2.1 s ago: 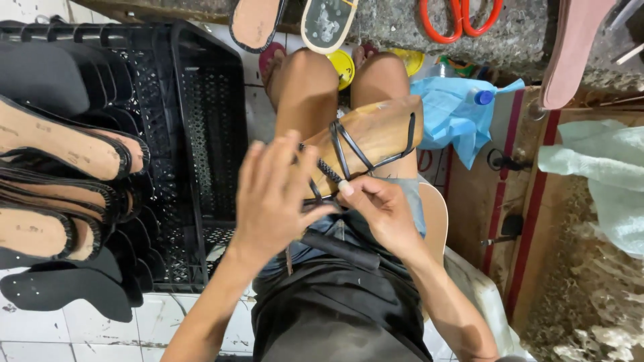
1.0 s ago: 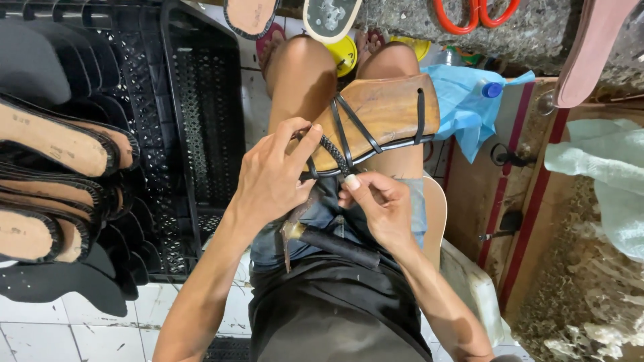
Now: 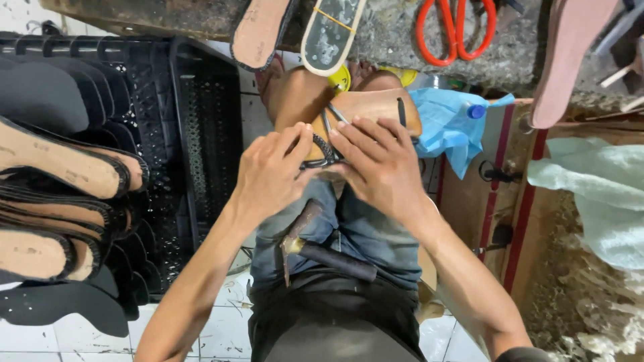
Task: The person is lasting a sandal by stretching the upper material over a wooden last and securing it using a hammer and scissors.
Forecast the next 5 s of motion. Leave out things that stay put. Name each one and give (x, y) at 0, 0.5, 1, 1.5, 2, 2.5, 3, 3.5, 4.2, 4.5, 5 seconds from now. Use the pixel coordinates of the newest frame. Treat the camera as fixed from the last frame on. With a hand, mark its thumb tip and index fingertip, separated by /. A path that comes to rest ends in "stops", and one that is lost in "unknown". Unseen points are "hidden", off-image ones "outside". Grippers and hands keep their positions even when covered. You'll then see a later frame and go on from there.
black strappy sandal on wooden last: (352, 126) (351, 179) (358, 140) (352, 142) (357, 144) (357, 147) (354, 143) (362, 143) (363, 137) (323, 175) (323, 185)
cobbler's hammer with black handle: (322, 254) (322, 254) (320, 242) (412, 196) (538, 244) (427, 166) (437, 154) (458, 161) (320, 256) stops
left hand: (314, 168)/(312, 135) (334, 230)/(299, 166) (320, 166)/(350, 119) (320, 139)/(347, 120) (322, 140)/(348, 120) (318, 145)/(349, 117) (314, 158)/(348, 119) (311, 169)/(346, 120) (328, 179)/(351, 115) (300, 192)/(356, 184) (289, 206)/(360, 210)
right hand: (328, 166)/(333, 136) (390, 207)/(392, 203) (331, 263)/(330, 235) (391, 214)/(400, 207) (446, 223)/(427, 222) (455, 182)/(460, 147) (428, 159)/(422, 128) (446, 182)/(421, 217) (319, 276)/(349, 265) (359, 250)/(360, 231) (351, 240)/(364, 220)

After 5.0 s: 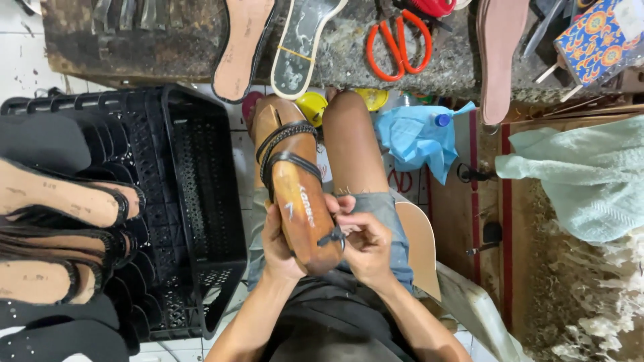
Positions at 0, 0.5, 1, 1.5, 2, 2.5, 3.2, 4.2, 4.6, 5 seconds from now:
black strappy sandal on wooden last: (297, 186) (297, 189) (338, 160) (317, 174) (317, 173) (314, 176) (316, 172) (334, 151) stops
thin metal shank strip: hidden hidden hidden hidden hidden outside (265, 91) (324, 163) stops
left hand: (266, 205)/(331, 204) (269, 208)/(331, 203) (304, 187)/(316, 144) (185, 72)/(191, 76) outside outside (274, 76)/(279, 82) (298, 191)/(284, 147) (303, 191)/(283, 146) (286, 167)/(284, 147)
right hand: (330, 236)/(340, 216) (332, 236)/(343, 216) (392, 199)/(400, 191) (349, 178)/(351, 155) (344, 173)/(347, 151) (343, 174)/(346, 150) (358, 165)/(364, 141) (356, 160)/(351, 150) (351, 157)/(346, 149) (351, 153)/(345, 142)

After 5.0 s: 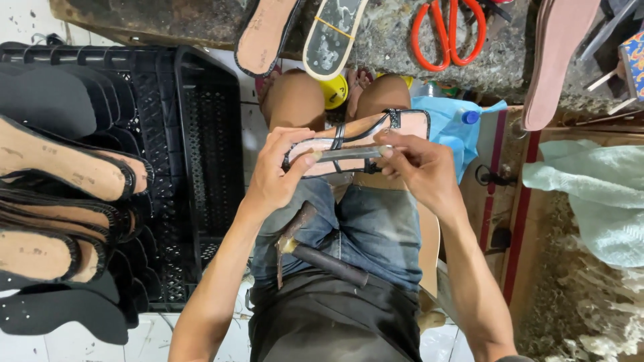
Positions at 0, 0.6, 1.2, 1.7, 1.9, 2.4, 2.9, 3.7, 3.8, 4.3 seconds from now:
black strappy sandal on wooden last: (357, 143) (359, 140) (362, 141) (362, 140) (358, 144) (351, 157) stops
cobbler's hammer with black handle: (314, 257) (316, 238) (432, 199) (416, 177) (338, 232) (313, 241) stops
thin metal shank strip: (350, 154) (354, 146) (352, 150) (350, 150) (355, 153) (360, 179) stops
pink sole piece: (557, 55) (557, 55) (557, 55) (557, 55) (557, 55) (557, 55) (573, 26) (623, 24) (613, 35) (601, 69)
left hand: (313, 157)/(313, 134) (312, 151)/(306, 134) (309, 149)/(300, 131) (314, 152)/(304, 134) (316, 160)/(307, 142) (355, 187)/(342, 169) (564, 79)/(559, 68) outside/(639, 24) (634, 73)/(629, 26) (604, 126)/(619, 62)
right hand: (386, 149)/(381, 137) (317, 259)/(320, 231) (396, 220)/(390, 230) (386, 195)/(388, 198) (342, 245)/(353, 230) (538, 105)/(566, 101) (539, 105)/(561, 94) (561, 111)/(581, 92) (539, 124)/(573, 95) (548, 135)/(563, 111)

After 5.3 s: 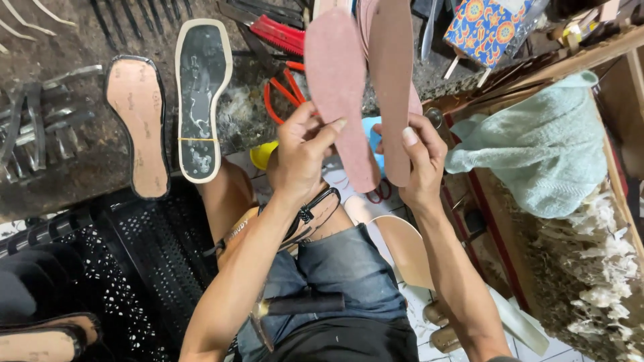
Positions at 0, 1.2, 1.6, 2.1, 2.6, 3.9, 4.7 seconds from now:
black strappy sandal on wooden last: (292, 221) (292, 221) (292, 221) (292, 221) (292, 221) (284, 211) (279, 204)
thin metal shank strip: (293, 236) (293, 236) (293, 236) (293, 236) (293, 236) (270, 228) hidden
pink sole piece: (340, 96) (239, 282) (248, 296) (260, 293) (263, 329) (250, 219) (257, 235)
pink sole piece: (393, 90) (389, 75) stops
left hand: (344, 122)/(335, 98) (289, 285)/(282, 277) (261, 322)/(237, 284) (272, 316)/(265, 311) (272, 339)/(244, 297) (248, 269)/(225, 244) (245, 269)/(208, 236)
right hand: (406, 131)/(393, 114) (288, 309)/(292, 266) (290, 325)/(292, 300) (283, 317)/(290, 295) (277, 360)/(270, 320) (274, 251)/(264, 219) (260, 248)/(248, 233)

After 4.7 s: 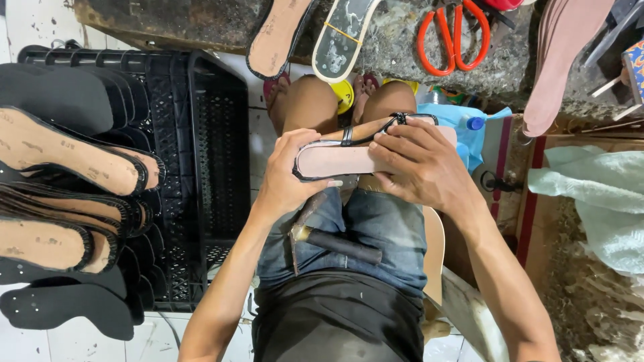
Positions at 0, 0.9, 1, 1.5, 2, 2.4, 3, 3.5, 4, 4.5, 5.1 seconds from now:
black strappy sandal on wooden last: (362, 143) (364, 145) (360, 147) (364, 147) (370, 145) (371, 144) (373, 143) (371, 167) (356, 161) (360, 145) (360, 151)
cobbler's hammer with black handle: (325, 240) (325, 240) (325, 240) (325, 240) (388, 231) (439, 194) (464, 182) (482, 207) (415, 264) (400, 196) (407, 204)
pink sole piece: (370, 157) (375, 153) (380, 149) (381, 153) (388, 152) (388, 148) (390, 146) (395, 182) (361, 161) (365, 141) (367, 148)
left hand: (334, 185)/(319, 135) (328, 164)/(328, 150) (327, 162)/(327, 151) (335, 167)/(336, 153) (352, 136)/(366, 122) (351, 138)/(370, 118) (353, 129)/(374, 116) (367, 201)/(382, 144) (361, 175)/(334, 147) (370, 159)/(340, 128) (373, 170)/(339, 137)
right hand: (373, 170)/(370, 150) (401, 160)/(413, 112) (360, 150)/(367, 105) (382, 175)/(382, 171) (382, 256)/(373, 237) (420, 206)/(415, 207) (439, 187)/(425, 213) (456, 193)/(500, 166) (385, 244)/(390, 233) (383, 172)/(385, 163) (392, 175)/(394, 167)

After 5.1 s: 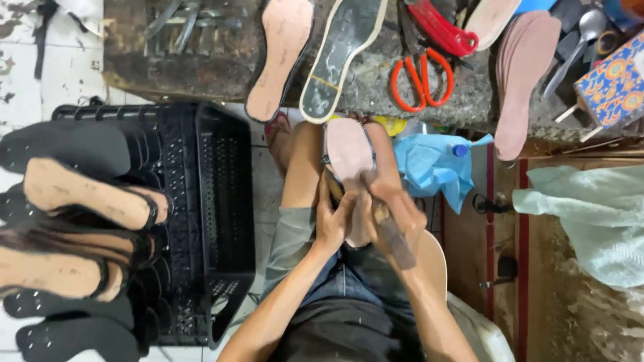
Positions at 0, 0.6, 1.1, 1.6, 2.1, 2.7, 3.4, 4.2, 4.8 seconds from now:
black strappy sandal on wooden last: (348, 176) (347, 178) (336, 170) (318, 165) (333, 173) (325, 165) (315, 165) (345, 181) (345, 180)
cobbler's hammer with black handle: (383, 219) (419, 212) (365, 178) (298, 166) (370, 178) (338, 170) (292, 176) (349, 222) (314, 236)
pink sole piece: (351, 173) (351, 185) (337, 177) (313, 172) (334, 179) (325, 172) (298, 176) (346, 186) (348, 186)
left hand: (357, 192)/(326, 164) (330, 200)/(308, 161) (322, 190)/(295, 162) (313, 182)/(288, 158) (316, 191)/(290, 164) (315, 186)/(287, 161) (310, 185)/(287, 164) (337, 202)/(345, 169) (342, 199)/(350, 157)
right hand: (368, 194)/(369, 186) (397, 196)/(394, 185) (355, 181)/(354, 178) (298, 177)/(295, 173) (353, 183)/(347, 171) (335, 179)/(334, 175) (295, 185)/(292, 180) (345, 233)/(355, 229) (314, 241)/(318, 237)

